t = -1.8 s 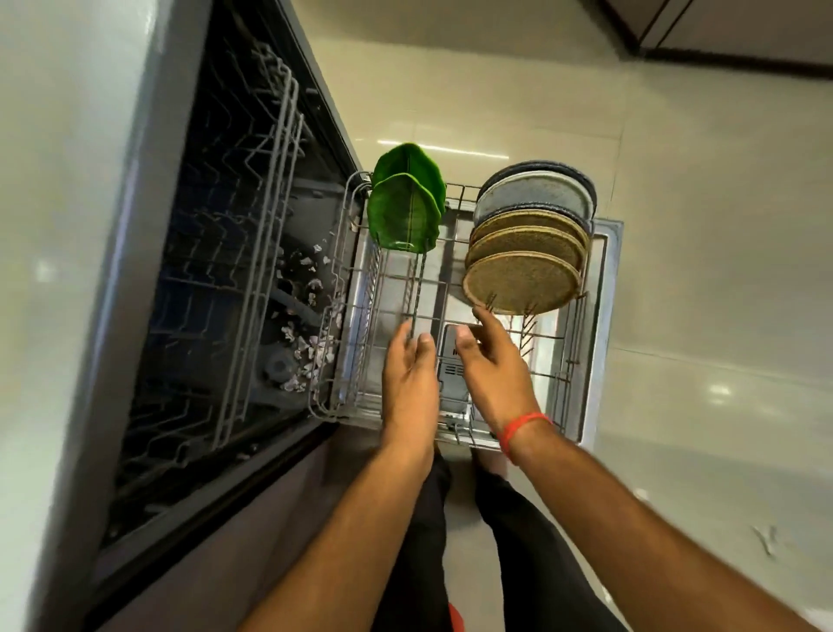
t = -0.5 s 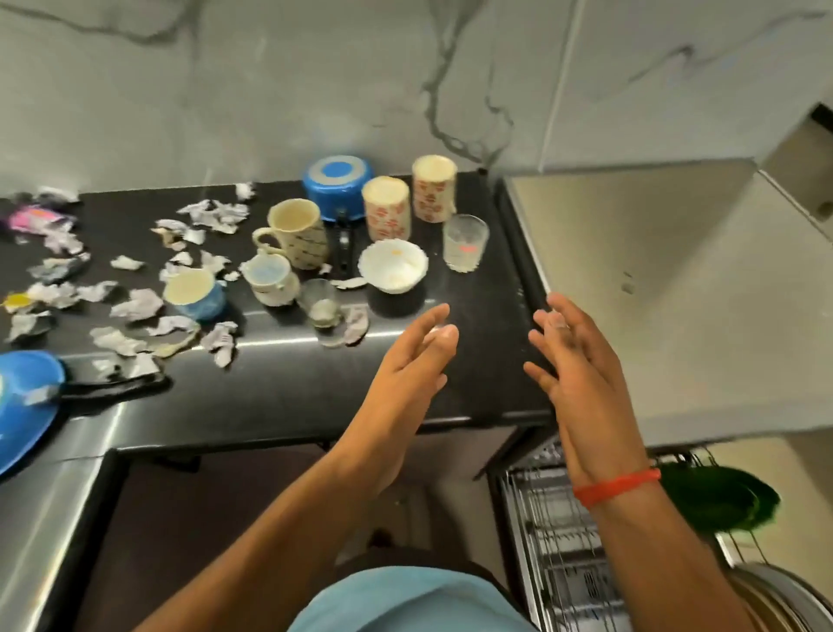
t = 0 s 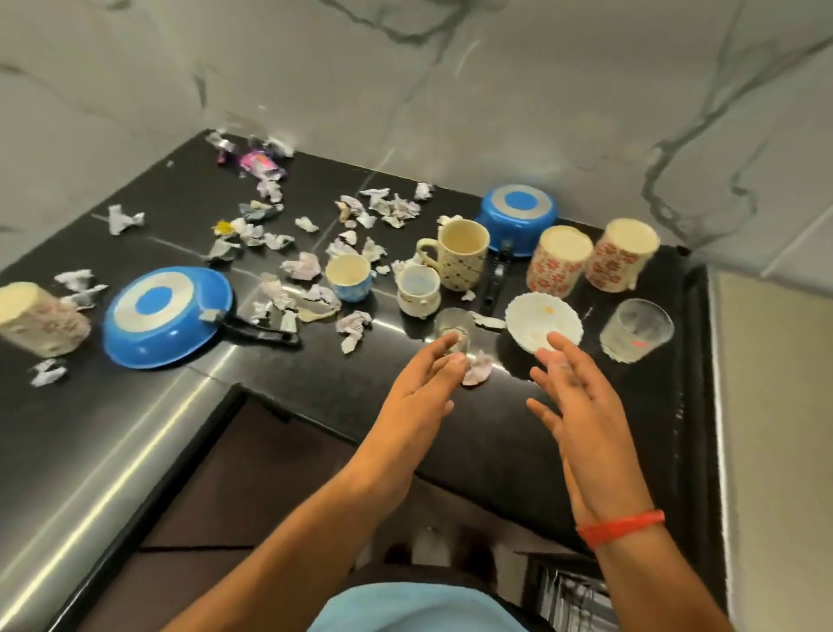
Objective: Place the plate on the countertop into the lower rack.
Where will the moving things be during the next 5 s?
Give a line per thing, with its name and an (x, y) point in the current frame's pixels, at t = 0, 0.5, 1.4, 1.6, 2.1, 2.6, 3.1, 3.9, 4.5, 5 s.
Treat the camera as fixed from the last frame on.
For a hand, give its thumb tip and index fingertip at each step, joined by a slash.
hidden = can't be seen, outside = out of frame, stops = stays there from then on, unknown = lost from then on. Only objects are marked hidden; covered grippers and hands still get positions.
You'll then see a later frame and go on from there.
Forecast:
blue frying pan: (167, 314) (167, 314) (167, 314) (165, 316) (164, 318) (195, 227) (524, 307) outside outside outside
left hand: (465, 356)/(467, 331) (370, 348)/(362, 321) (208, 320)/(207, 309) (202, 321)/(207, 307) (219, 303)/(214, 285) (271, 314)/(269, 269) (559, 608)/(587, 512) outside outside outside
right hand: (556, 353)/(551, 325) (464, 328)/(451, 304) (218, 329)/(227, 301) (221, 341)/(229, 303) (230, 327)/(224, 301) (261, 298)/(264, 274) (514, 488)/(559, 471) outside outside outside

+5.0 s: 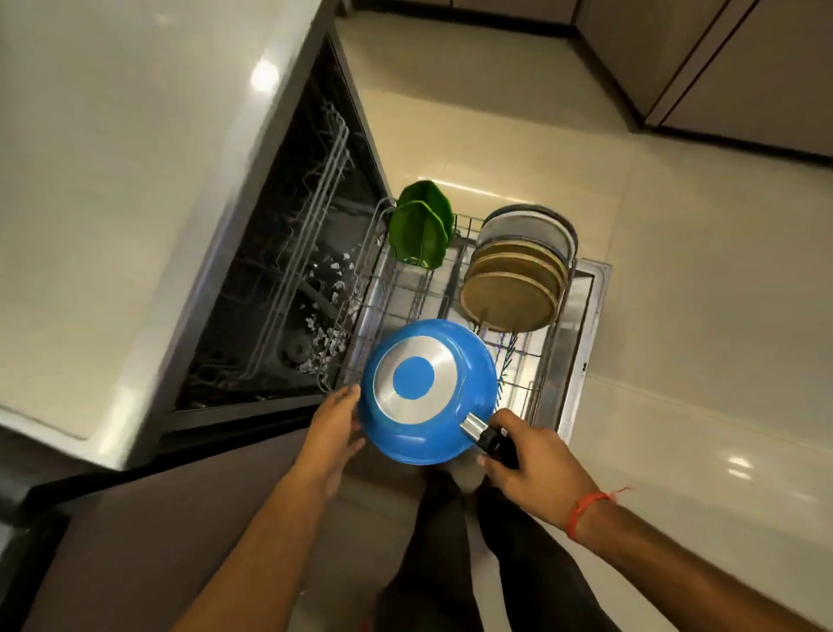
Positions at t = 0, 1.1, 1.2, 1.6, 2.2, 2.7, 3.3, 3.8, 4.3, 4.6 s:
blue frying pan: (427, 391) (396, 297) (395, 297) (394, 297) (399, 301) (403, 303) stops
left hand: (359, 391)/(367, 390) (377, 282)/(380, 262) (380, 279)/(386, 261) (378, 281)/(386, 261) (376, 286)/(392, 263) (380, 290)/(393, 267) (398, 341)/(386, 316) (424, 366)/(401, 330) (192, 562)/(121, 483) outside
right hand: (480, 461)/(475, 427) (390, 357)/(393, 348) (383, 355)/(384, 351) (377, 349)/(379, 345) (376, 346)/(385, 344) (384, 351)/(388, 351) (427, 352)/(437, 347) (467, 347)/(483, 314) (485, 377)/(481, 312) outside

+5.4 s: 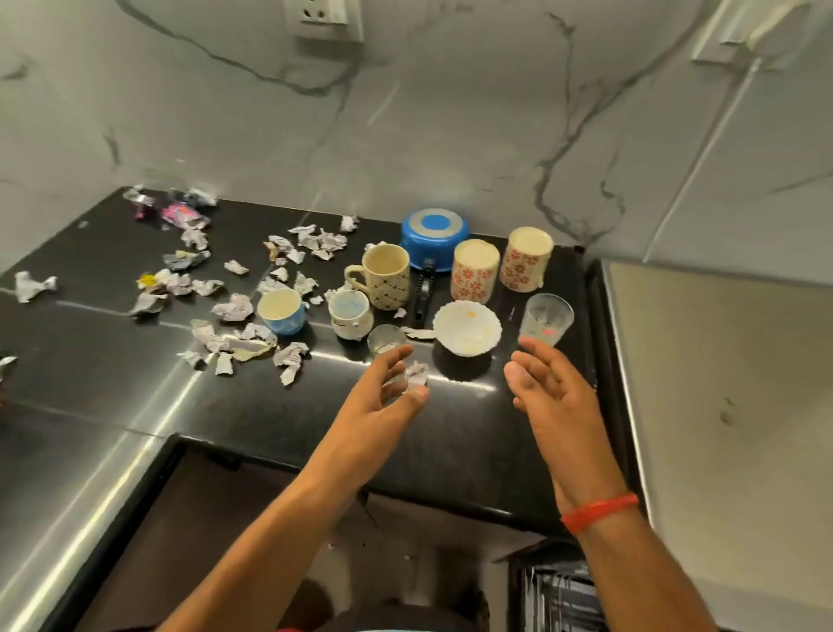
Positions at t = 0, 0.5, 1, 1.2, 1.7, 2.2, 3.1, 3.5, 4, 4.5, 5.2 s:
small blue saucepan: (435, 238) (435, 238) (427, 235) (430, 236) (426, 228) (423, 196) (654, 342) outside outside outside outside
left hand: (425, 385)/(419, 340) (401, 321)/(389, 283) (349, 266)/(348, 237) (337, 271)/(339, 243) (335, 261)/(341, 239) (336, 264)/(345, 243) (594, 478)/(621, 462) outside outside outside outside
right hand: (508, 365)/(516, 333) (428, 292)/(434, 270) (404, 290)/(414, 292) (406, 298)/(421, 293) (405, 288)/(424, 281) (412, 249)/(425, 252) (565, 483)/(592, 453) outside outside outside outside

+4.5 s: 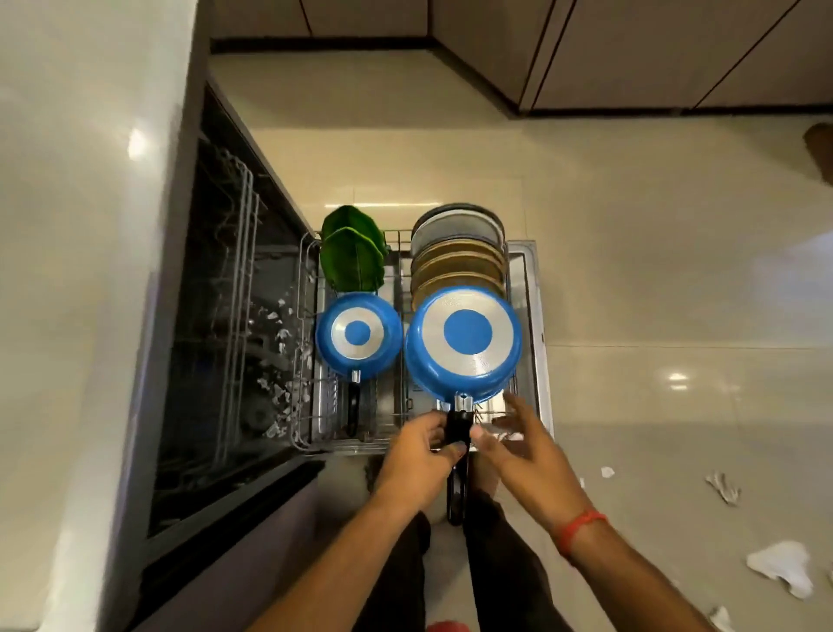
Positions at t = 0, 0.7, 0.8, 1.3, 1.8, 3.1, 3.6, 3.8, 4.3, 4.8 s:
small blue saucepan: (465, 343) (473, 379) (468, 384) (463, 386) (462, 386) (454, 388) stops
left hand: (462, 446)/(468, 422) (419, 402)/(432, 395) (414, 400)/(425, 396) (411, 401)/(425, 391) (416, 403)/(422, 374) (493, 409)/(466, 407) (513, 408)/(498, 416) (519, 400)/(513, 409) (514, 388)/(526, 389) (487, 414)/(504, 408)
right hand: (469, 429)/(494, 389) (466, 381)/(495, 344) (463, 385)/(491, 351) (460, 386)/(485, 358) (455, 392)/(472, 365) (534, 359)/(543, 337) (515, 344)/(518, 334) (526, 309)/(530, 320) (523, 252)/(523, 281) (497, 250)/(504, 284)

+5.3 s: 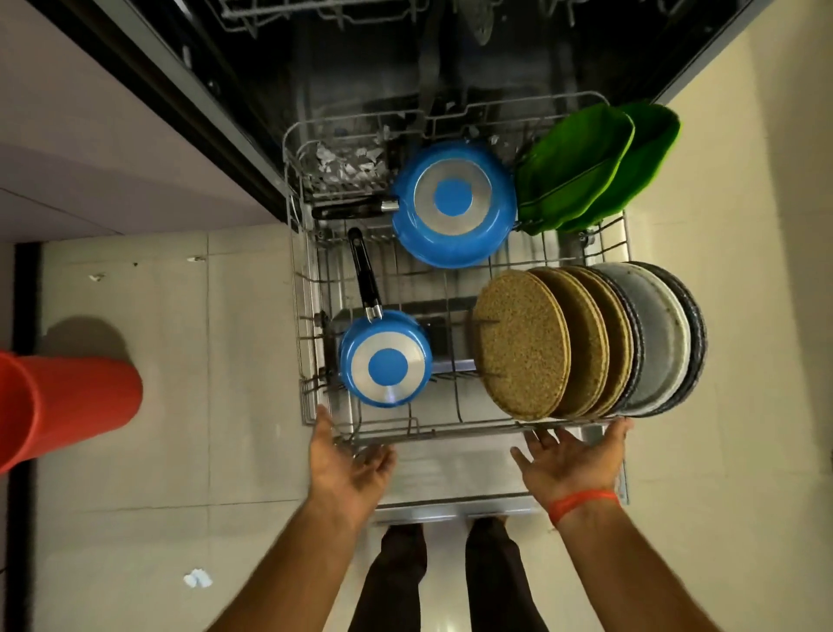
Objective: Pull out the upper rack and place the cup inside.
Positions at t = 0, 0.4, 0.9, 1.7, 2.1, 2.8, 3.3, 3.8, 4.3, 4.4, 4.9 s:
lower dishwasher rack: (458, 276) (449, 187) (441, 103) (429, 66) (448, 73) stops
upper dishwasher rack: (325, 10) (325, 10) (325, 10) (325, 10) (325, 10) outside (471, 84) (471, 171) (481, 241) (481, 237) (518, 179)
left hand: (330, 401)/(366, 426) (319, 287)/(361, 320) (318, 155)/(345, 198) (312, 97)/(342, 141) (411, 63)/outside (388, 52)/(367, 92) (422, 278)/(422, 289) (414, 437)/(415, 437) (441, 614)/(455, 576) outside/(450, 569) unknown
right hand: (622, 406)/(551, 410) (603, 274)/(539, 301) (585, 137)/(527, 170) (560, 70)/(519, 121) (469, 34)/(470, 16) (573, 41)/(575, 63) (642, 256)/(619, 257) (642, 421)/(622, 415) (668, 574)/(647, 557) (672, 587)/(648, 553) unknown

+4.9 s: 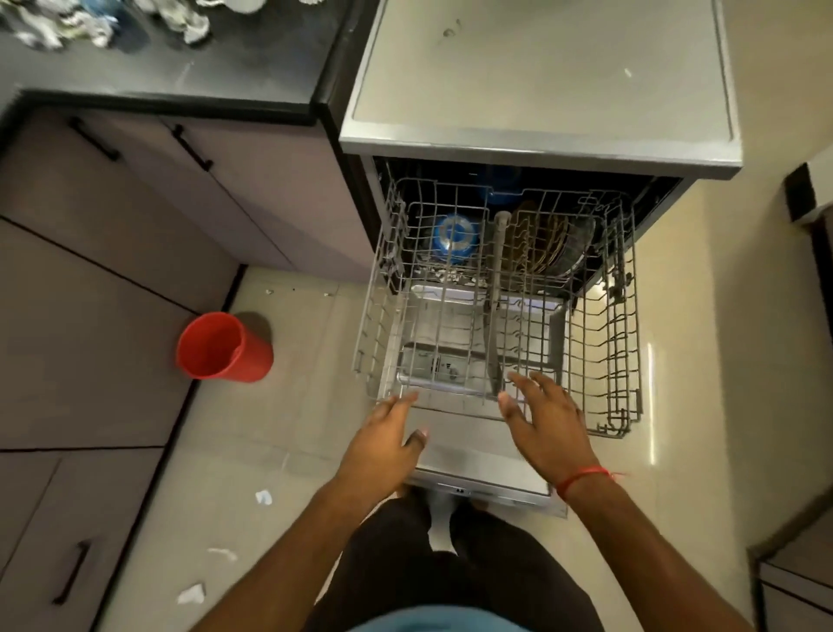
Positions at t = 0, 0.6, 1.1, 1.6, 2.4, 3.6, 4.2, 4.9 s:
cream mug with black lattice pattern: hidden outside outside outside outside outside outside (292, 9)
left hand: (424, 425)/(415, 386) (236, 394)/(222, 334) outside outside outside outside outside outside
right hand: (504, 395)/(509, 372) (342, 367)/(367, 330) (50, 319)/(113, 276) outside/(44, 183) outside outside outside outside

